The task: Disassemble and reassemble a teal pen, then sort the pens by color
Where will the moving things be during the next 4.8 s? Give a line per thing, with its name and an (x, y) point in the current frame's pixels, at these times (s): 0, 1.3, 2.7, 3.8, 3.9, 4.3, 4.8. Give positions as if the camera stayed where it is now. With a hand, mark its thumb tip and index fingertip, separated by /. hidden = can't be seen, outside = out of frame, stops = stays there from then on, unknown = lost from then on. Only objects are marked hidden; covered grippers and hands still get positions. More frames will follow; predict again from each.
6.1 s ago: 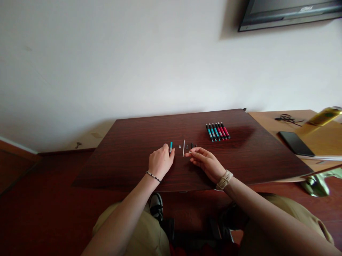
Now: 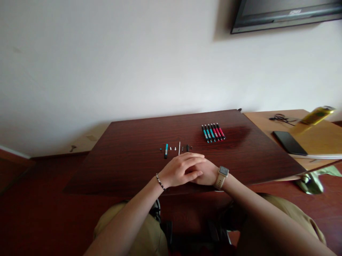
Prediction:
left hand: (201, 173)/(208, 162) (191, 163)/(195, 160) (192, 162)/(195, 162) (194, 166)/(195, 166) (194, 166)/(195, 166) (193, 166)/(198, 166) (186, 154)/(192, 156)
right hand: (189, 173)/(182, 171) (194, 145)/(193, 146) (192, 147)/(192, 147) (192, 152)/(190, 153) (192, 153)/(190, 154) (193, 153)/(192, 154) (192, 148)/(194, 154)

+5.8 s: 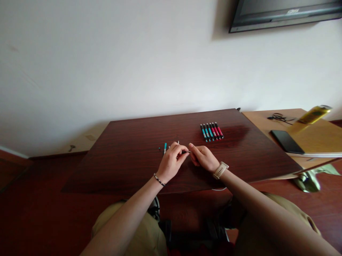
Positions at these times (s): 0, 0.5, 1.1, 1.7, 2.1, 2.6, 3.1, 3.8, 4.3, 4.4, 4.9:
black pen grip section: hidden (184, 150) (184, 150) (186, 149) (187, 150) stops
white ink refill: (178, 142) (178, 142) (178, 142) (178, 142) (178, 142) (178, 142) (176, 150) (177, 160) (177, 158) (178, 159) (178, 161)
left hand: (187, 153)/(187, 153) (183, 152)/(186, 150) (180, 146)/(180, 150) (185, 153)/(182, 153) (187, 157)/(183, 160) (178, 159)/(185, 156) (177, 163)/(183, 164) (179, 173)/(185, 174) (181, 171)/(185, 172) (182, 172)/(186, 174) (184, 175)/(187, 177)
right hand: (190, 145)/(194, 161) (188, 149)/(190, 156) (189, 146)/(195, 157) (192, 143)/(196, 154) (190, 145)/(190, 148) stops

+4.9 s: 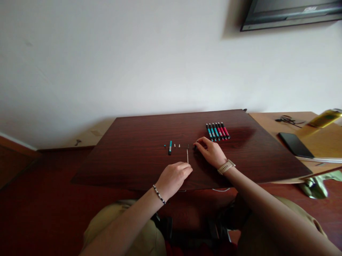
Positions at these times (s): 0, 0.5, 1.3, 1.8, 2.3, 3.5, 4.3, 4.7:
black pen grip section: (196, 148) (194, 148) (194, 144) (190, 144) (190, 147) (191, 143) (193, 151) (194, 150)
left hand: (189, 172)/(192, 174) (189, 170)/(192, 173) (190, 167)/(193, 169) (190, 166)/(194, 169) (190, 166)/(193, 169) (191, 166)/(193, 170) (193, 166)/(195, 167) (193, 164)/(196, 165)
right hand: (197, 144)/(197, 145) (196, 144)/(196, 145) (197, 141)/(195, 141) (192, 141)/(190, 141) (191, 145)/(190, 145) (192, 138)/(193, 143) (192, 147)/(196, 154) (193, 146)/(195, 152)

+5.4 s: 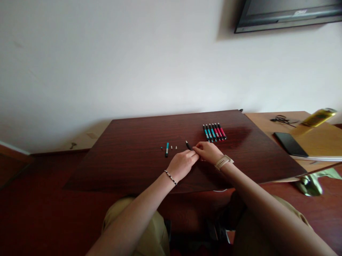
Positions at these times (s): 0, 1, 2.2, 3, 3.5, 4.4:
left hand: (196, 160)/(197, 161) (172, 149)/(174, 145) (175, 145)/(176, 144) (178, 147)/(175, 146) (178, 146)/(176, 145) (177, 139)/(178, 141)

